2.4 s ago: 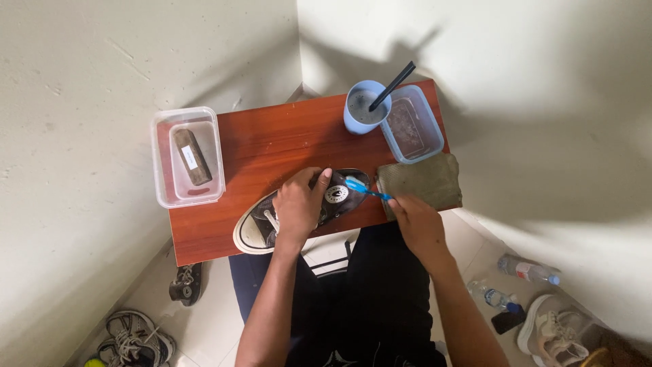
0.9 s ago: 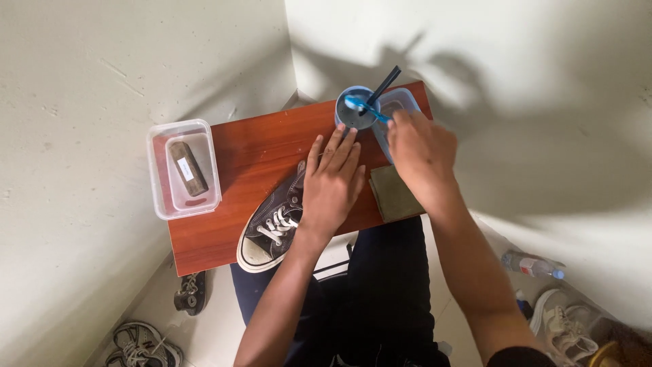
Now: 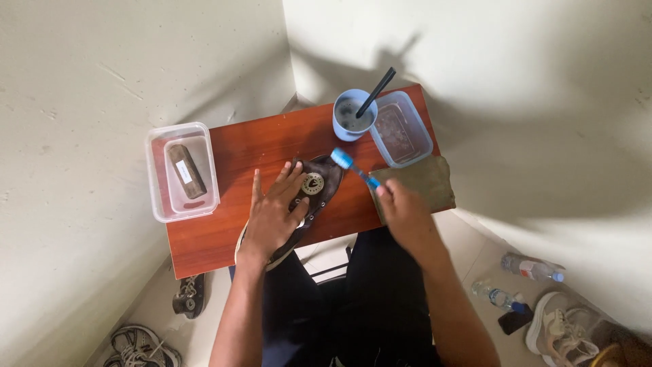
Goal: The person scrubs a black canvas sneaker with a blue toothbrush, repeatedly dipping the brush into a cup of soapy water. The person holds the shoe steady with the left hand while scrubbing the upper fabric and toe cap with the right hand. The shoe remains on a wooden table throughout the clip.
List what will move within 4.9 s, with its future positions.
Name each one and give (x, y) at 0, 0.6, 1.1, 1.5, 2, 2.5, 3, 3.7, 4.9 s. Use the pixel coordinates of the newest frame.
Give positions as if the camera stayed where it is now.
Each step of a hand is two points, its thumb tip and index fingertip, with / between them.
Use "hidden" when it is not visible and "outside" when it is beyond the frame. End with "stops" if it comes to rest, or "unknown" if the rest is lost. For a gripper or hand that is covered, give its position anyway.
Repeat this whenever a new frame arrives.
black canvas sneaker: (291, 209) (295, 208) (301, 208) (299, 208) (300, 209) (297, 210) (303, 226) stops
blue toothbrush: (362, 174) (346, 186) (336, 183) (336, 178) (328, 187) (344, 189) (318, 201) (316, 196) (319, 206)
left hand: (309, 201)/(307, 175) (316, 194)/(310, 172) (322, 202)/(305, 176) (324, 206)/(310, 174) (323, 205)/(309, 174) (329, 189)/(316, 172) (296, 178)/(276, 171) (300, 200)/(295, 173) (299, 217)/(292, 192)
right hand: (378, 187)/(384, 195) (348, 204)/(340, 213) (338, 200)/(331, 202) (343, 196)/(338, 197) (337, 205)/(337, 205) (354, 213)/(348, 192) (333, 228)/(324, 201) (333, 225)/(323, 197) (341, 228)/(323, 205)

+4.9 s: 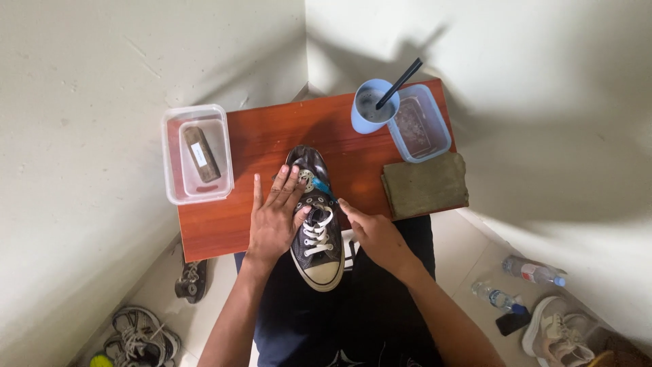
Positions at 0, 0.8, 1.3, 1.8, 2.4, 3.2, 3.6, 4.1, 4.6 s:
blue toothbrush: (332, 197) (324, 178) (346, 185) (326, 167) (327, 168) (404, 124) (392, 108) (337, 186) (336, 180)
left hand: (312, 207)/(306, 181) (310, 206)/(305, 184) (303, 207)/(315, 187) (271, 195)/(282, 191) (307, 206)/(314, 205) (366, 184)/(355, 161) (388, 165)/(376, 132) (315, 210)/(309, 198) (312, 215)/(308, 198)
right hand: (353, 219)/(336, 196) (339, 207)/(328, 177) (347, 208)/(347, 195) (327, 193)/(331, 196) (332, 194)/(338, 200) (417, 152)/(422, 146) (407, 111)/(415, 121) (365, 194)/(359, 190) (359, 176)/(366, 185)

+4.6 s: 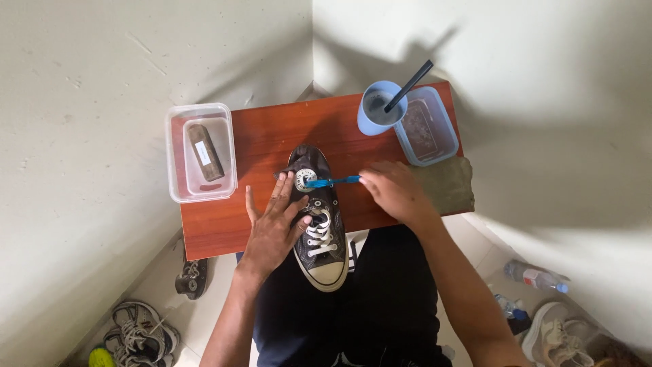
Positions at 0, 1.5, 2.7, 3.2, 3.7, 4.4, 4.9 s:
blue toothbrush: (338, 181) (321, 181) (333, 177) (327, 170) (328, 169) (327, 170) (330, 177)
right hand: (362, 179)/(369, 187) (345, 194)/(340, 188) (353, 203)/(348, 182) (339, 196)/(335, 174) (340, 187)/(336, 170) (339, 194)/(334, 172) (347, 205)/(343, 182)

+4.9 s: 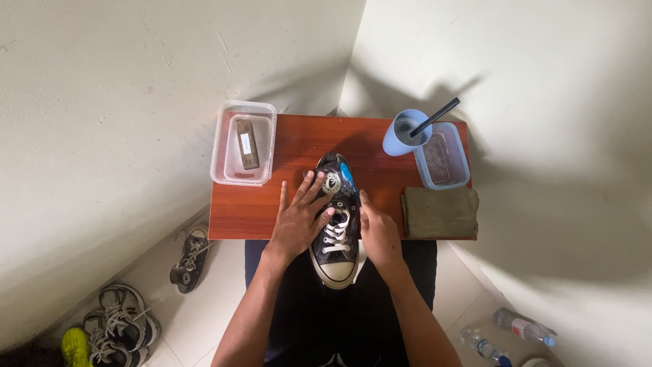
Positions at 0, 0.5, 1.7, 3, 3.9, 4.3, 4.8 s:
blue toothbrush: (352, 186) (354, 199) (359, 221) (356, 209) (353, 194) (362, 218) (361, 215)
left hand: (336, 210)/(333, 196) (347, 205)/(332, 200) (349, 209)/(339, 194) stops
right hand: (364, 213)/(363, 192) (365, 227)/(363, 202) (374, 258)/(369, 230) (368, 239)/(366, 216) (363, 222)/(361, 202) (376, 247)/(369, 227) (374, 236)/(366, 220)

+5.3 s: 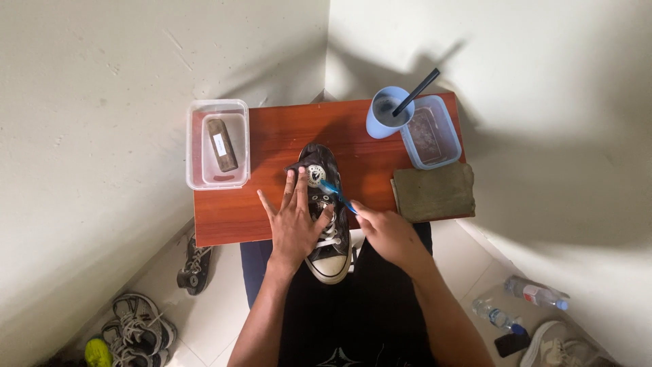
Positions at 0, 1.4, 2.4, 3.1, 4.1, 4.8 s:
blue toothbrush: (343, 200) (386, 172) (404, 113) (404, 129) (346, 198) (322, 192)
left hand: (333, 205)/(305, 169) (364, 198)/(351, 179) (406, 161)/(401, 133) (403, 165)/(399, 134) (324, 203)/(311, 206) (324, 204)/(293, 183)
right hand: (362, 218)/(350, 202) (392, 199)/(394, 184) (419, 109)/(430, 122) (427, 144)/(427, 158) (369, 195)/(389, 218) (341, 186)/(363, 200)

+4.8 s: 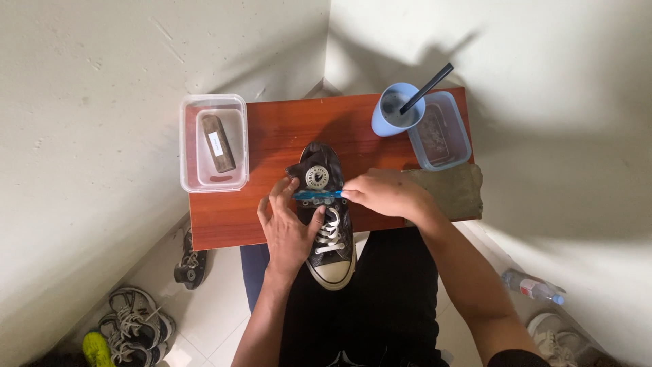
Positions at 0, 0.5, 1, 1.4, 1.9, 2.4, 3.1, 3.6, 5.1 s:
blue toothbrush: (325, 195) (328, 197) (343, 194) (354, 202) (344, 187) (325, 187) (332, 191) (325, 188) (332, 162)
left hand: (326, 207)/(294, 185) (325, 204)/(291, 172) (326, 206)/(292, 176) (323, 207)/(301, 178) (321, 207)/(314, 198) stops
right hand: (344, 188)/(368, 204) (346, 191)/(367, 208) (359, 185)/(389, 210) (371, 196)/(398, 214) (359, 196)/(381, 207) (345, 192)/(362, 195) (351, 197)/(373, 204) (343, 196)/(365, 203) (344, 176)/(350, 195)

